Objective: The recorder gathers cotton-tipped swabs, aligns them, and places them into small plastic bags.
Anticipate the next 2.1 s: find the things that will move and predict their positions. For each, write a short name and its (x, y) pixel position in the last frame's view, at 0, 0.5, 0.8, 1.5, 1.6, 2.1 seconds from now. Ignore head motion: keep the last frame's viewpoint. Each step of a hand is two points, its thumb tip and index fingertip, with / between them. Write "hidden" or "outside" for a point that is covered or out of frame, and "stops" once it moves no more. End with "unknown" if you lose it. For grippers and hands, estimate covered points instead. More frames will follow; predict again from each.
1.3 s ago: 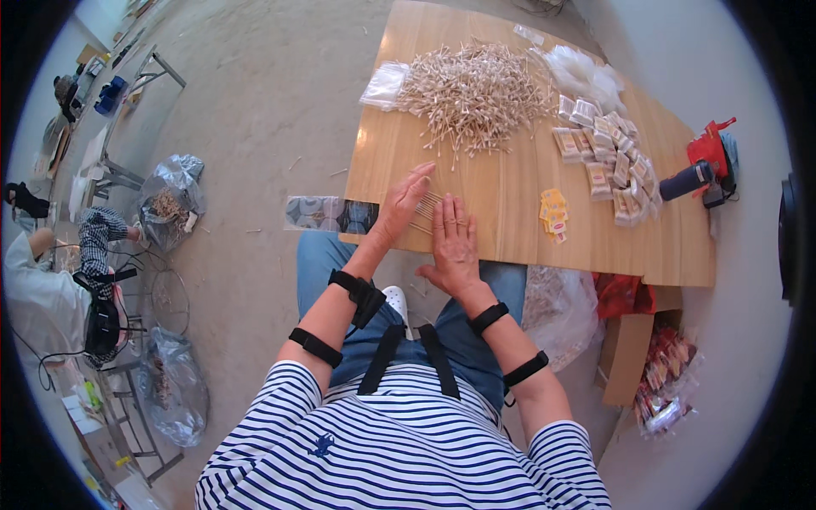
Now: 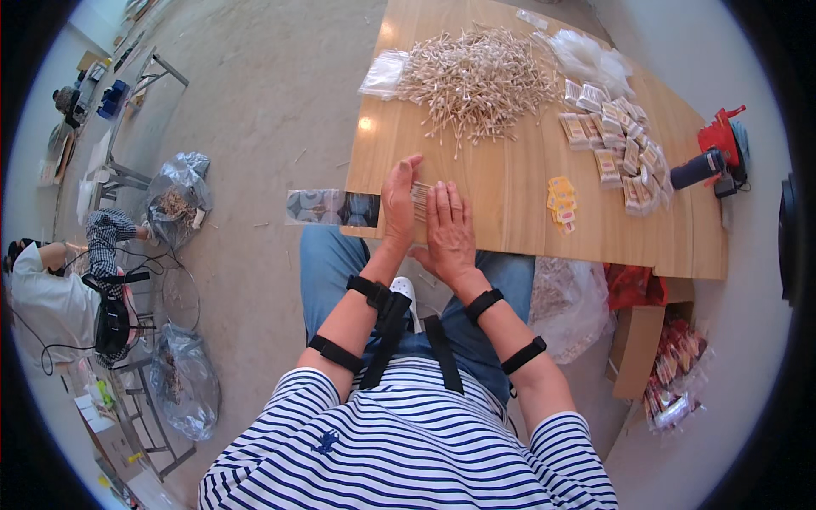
left hand: (399, 162)/(418, 157) (403, 162)/(424, 159) (419, 222)/(410, 189) (421, 256)/(415, 203) (419, 255)/(414, 202) (421, 257)/(423, 187)

